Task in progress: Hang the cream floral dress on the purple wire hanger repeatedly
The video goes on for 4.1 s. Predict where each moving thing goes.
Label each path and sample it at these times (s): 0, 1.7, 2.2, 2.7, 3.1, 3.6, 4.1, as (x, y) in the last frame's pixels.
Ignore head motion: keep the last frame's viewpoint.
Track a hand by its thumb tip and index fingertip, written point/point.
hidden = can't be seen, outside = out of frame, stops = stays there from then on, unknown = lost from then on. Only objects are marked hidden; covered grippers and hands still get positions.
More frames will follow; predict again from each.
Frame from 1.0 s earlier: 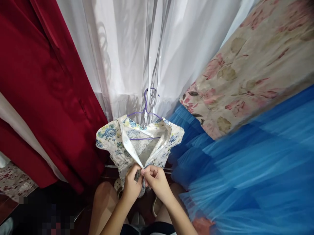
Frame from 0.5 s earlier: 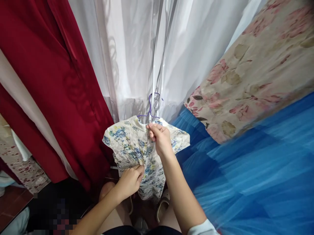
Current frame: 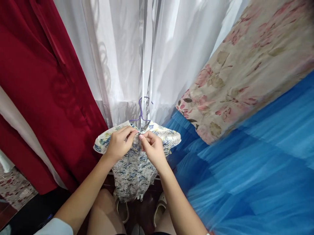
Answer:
cream dress with blue floral print: (136, 160) (164, 190) (142, 169) (139, 151) (143, 156) (146, 154) (143, 154)
left hand: (138, 131)/(139, 134) (152, 192)/(149, 191) (124, 161)/(123, 165) (107, 126)/(109, 122) (124, 126)/(122, 121) (118, 119)/(116, 115) (118, 117)/(122, 114)
right hand: (140, 135)/(142, 141) (175, 171)/(178, 173) (156, 127)/(154, 127) (157, 130)/(154, 128) (156, 131)/(150, 132) (158, 131)/(154, 132) (158, 132)/(154, 131)

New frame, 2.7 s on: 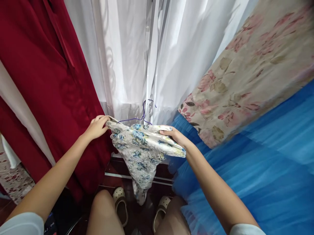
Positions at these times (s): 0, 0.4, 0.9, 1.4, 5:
cream dress with blue floral print: (141, 153) (146, 158) (148, 156) (146, 156) (139, 165)
purple wire hanger: (142, 121) (142, 121) (146, 120) (146, 120) (154, 124)
left hand: (110, 128)/(113, 123) (127, 128)/(126, 123) (122, 121)/(120, 117) (122, 119)/(125, 116) (135, 182)/(132, 171)
right hand: (160, 133)/(157, 131) (158, 134)/(153, 135) (161, 134)/(156, 135) (161, 135)/(157, 134) (146, 180)/(148, 186)

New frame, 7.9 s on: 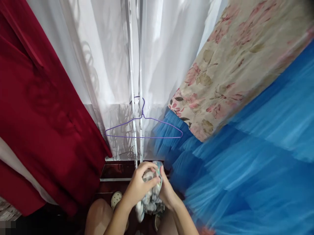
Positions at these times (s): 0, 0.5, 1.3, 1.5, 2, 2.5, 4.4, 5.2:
cream dress with blue floral print: (151, 191) (132, 203) (134, 162) (136, 159) (146, 162) (145, 165) (125, 170) (129, 162)
left hand: (158, 178)/(158, 168) (115, 194)/(111, 188) (106, 136)/(107, 134) (118, 130)/(120, 126) (119, 127)/(121, 127) (119, 130)/(118, 131) (116, 186)/(114, 178) (133, 190)/(132, 185)
right hand: (159, 168)/(144, 177) (161, 205)/(155, 192) (160, 141)/(156, 135) (157, 144)/(157, 148) (181, 142)/(180, 147) (175, 129)/(162, 133) (133, 179)/(133, 181) (134, 190)/(136, 194)

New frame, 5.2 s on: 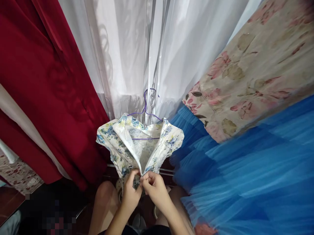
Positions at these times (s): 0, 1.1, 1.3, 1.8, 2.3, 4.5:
cream dress with blue floral print: (137, 153) (138, 158) (136, 146) (150, 168) (171, 195) (106, 196)
purple wire hanger: (145, 119) (145, 119) (145, 119) (145, 119) (145, 119) (101, 151)
left hand: (140, 181)/(140, 176) (138, 121)/(140, 124) (98, 112)/(102, 114) (135, 145)/(136, 149) (165, 188)/(167, 184) (131, 134)/(133, 138)
right hand: (142, 180)/(143, 185) (143, 135)/(145, 139) (140, 148)/(141, 151) (149, 178)/(150, 167) (180, 177)/(182, 180) (146, 179)/(144, 148)

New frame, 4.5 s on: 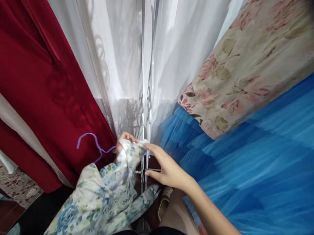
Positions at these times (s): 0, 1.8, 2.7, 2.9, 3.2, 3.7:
cream dress with blue floral print: (108, 196) (142, 158) (149, 153) (150, 155) (152, 153) (154, 146)
purple wire hanger: (102, 152) (155, 114) stops
left hand: (130, 135)/(132, 139) (123, 172)/(113, 167) (153, 180)/(153, 185) (146, 156)/(146, 150) (153, 123)/(154, 125) (117, 138)/(119, 139)
right hand: (146, 177)/(142, 147) (149, 170)/(149, 181) (158, 120)/(154, 125) (158, 125)/(154, 131) (156, 129)/(155, 135) (154, 145)/(154, 153)

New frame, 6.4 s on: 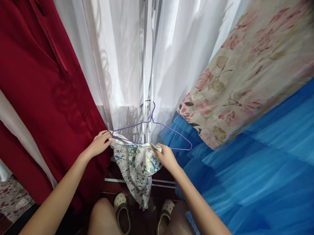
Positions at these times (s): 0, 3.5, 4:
cream dress with blue floral print: (137, 164) hidden (129, 175)
purple wire hanger: (152, 131) hidden (143, 131)
right hand: (154, 147)/(155, 153) (167, 225)/(155, 213) (145, 192)/(145, 200)

